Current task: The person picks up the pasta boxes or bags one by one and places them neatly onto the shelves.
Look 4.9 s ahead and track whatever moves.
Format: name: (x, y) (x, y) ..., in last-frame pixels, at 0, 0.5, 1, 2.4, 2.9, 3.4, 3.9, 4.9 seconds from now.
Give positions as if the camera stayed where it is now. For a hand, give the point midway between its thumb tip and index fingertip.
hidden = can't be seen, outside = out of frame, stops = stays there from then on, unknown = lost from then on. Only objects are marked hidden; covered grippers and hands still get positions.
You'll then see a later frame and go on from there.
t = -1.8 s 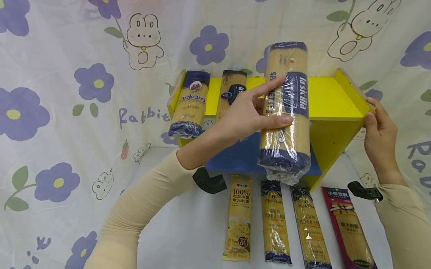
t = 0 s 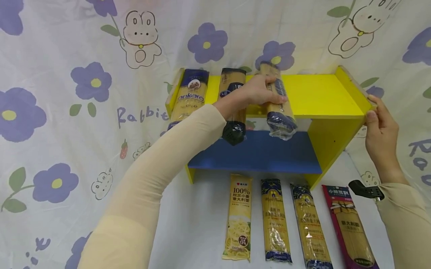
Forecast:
left hand: (278, 92) (281, 96) (278, 97) (274, 100) (270, 84) (252, 112) (235, 173) (233, 205)

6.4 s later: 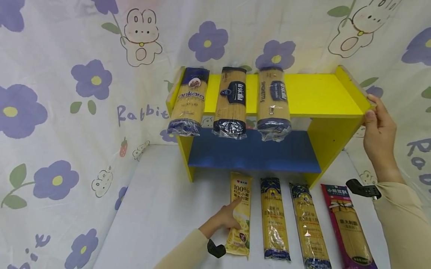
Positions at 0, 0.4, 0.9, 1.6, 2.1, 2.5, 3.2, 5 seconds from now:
pale yellow 100% durum pasta bag: (240, 214) (239, 214) (240, 215) (243, 215) (253, 216) (269, 214) (319, 186) (338, 102)
left hand: (242, 205) (242, 204) (243, 205) (247, 201) (256, 201) (267, 203) (307, 173) (328, 97)

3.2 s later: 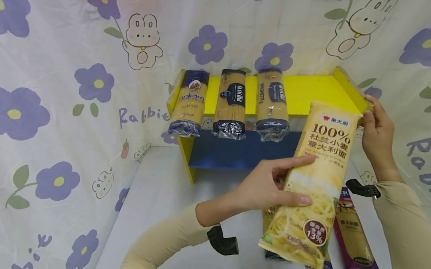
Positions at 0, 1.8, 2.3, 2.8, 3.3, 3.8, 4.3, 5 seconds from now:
pale yellow 100% durum pasta bag: (315, 183) (336, 102) stops
left hand: (305, 172) (326, 98) (325, 103) (326, 113) (325, 106) (323, 103) (329, 93) (323, 74)

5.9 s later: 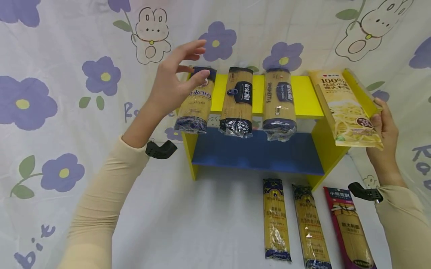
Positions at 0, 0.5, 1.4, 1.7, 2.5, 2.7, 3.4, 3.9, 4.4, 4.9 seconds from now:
left hand: (210, 66) (184, 81) (186, 99) stops
right hand: (360, 110) (360, 110) (361, 110) (353, 128) (288, 202) (282, 211) (273, 219) (273, 216) stops

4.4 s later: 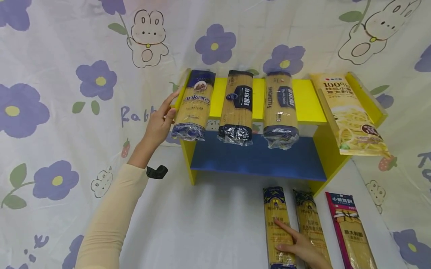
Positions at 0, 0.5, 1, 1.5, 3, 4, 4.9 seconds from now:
narrow spaghetti bag with navy ends: (278, 229) (278, 229) (280, 231) (278, 227) (232, 174) (207, 175) (200, 175)
right hand: (273, 220) (273, 221) (275, 225) (275, 226) (232, 173) (208, 176) (200, 181)

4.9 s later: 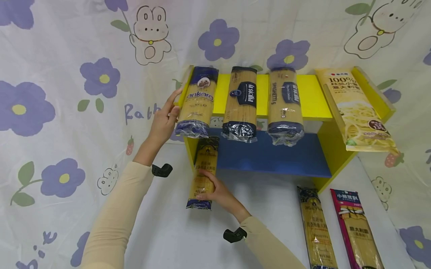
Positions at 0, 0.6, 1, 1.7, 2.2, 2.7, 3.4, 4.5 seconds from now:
narrow spaghetti bag with navy ends: (204, 173) (204, 172) (204, 171) (205, 162) (205, 161) (205, 161) (205, 158) (205, 154)
right hand: (203, 178) (204, 185) (206, 184) (206, 175) (206, 174) (215, 174) (198, 190) (237, 189)

